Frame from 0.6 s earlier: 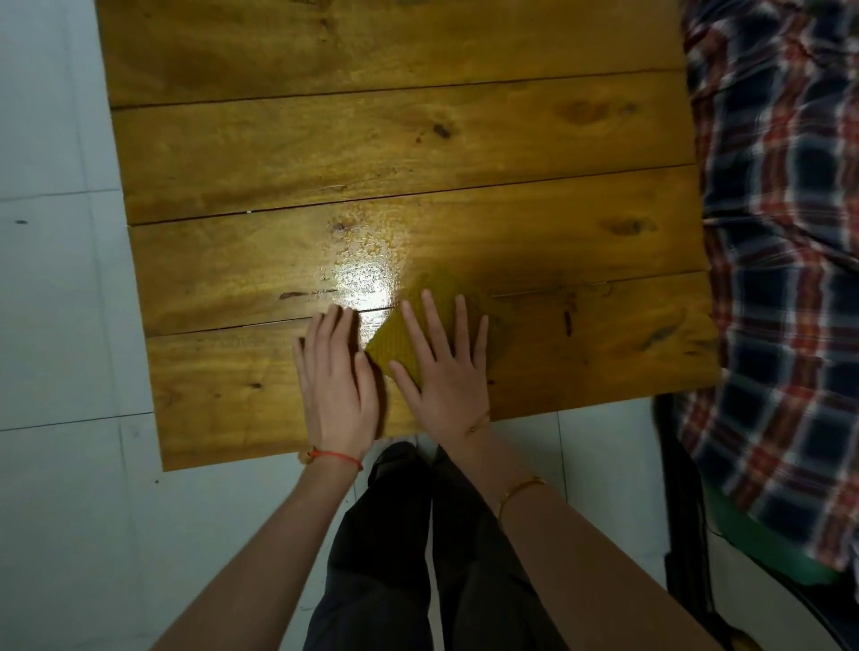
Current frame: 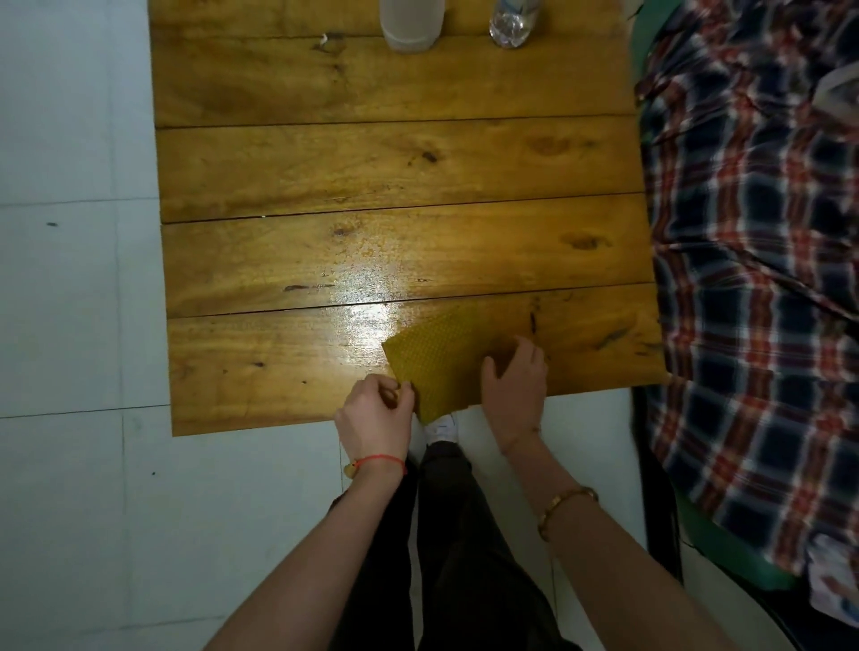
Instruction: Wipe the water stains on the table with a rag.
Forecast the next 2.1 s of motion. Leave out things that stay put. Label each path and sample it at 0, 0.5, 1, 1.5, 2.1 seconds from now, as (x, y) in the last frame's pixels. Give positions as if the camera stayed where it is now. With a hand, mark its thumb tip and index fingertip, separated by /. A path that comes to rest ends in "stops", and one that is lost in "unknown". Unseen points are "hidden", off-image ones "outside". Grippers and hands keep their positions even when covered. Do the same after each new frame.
yellow rag: (450, 360) (443, 360) (427, 327) (274, 113) outside
left hand: (407, 380)/(399, 389) (425, 404)/(414, 407) (382, 353)/(383, 333) (218, 122)/(219, 107) outside
right hand: (490, 359)/(511, 344) (487, 366)/(496, 365) (460, 321)/(463, 319) (323, 113)/(329, 106) outside

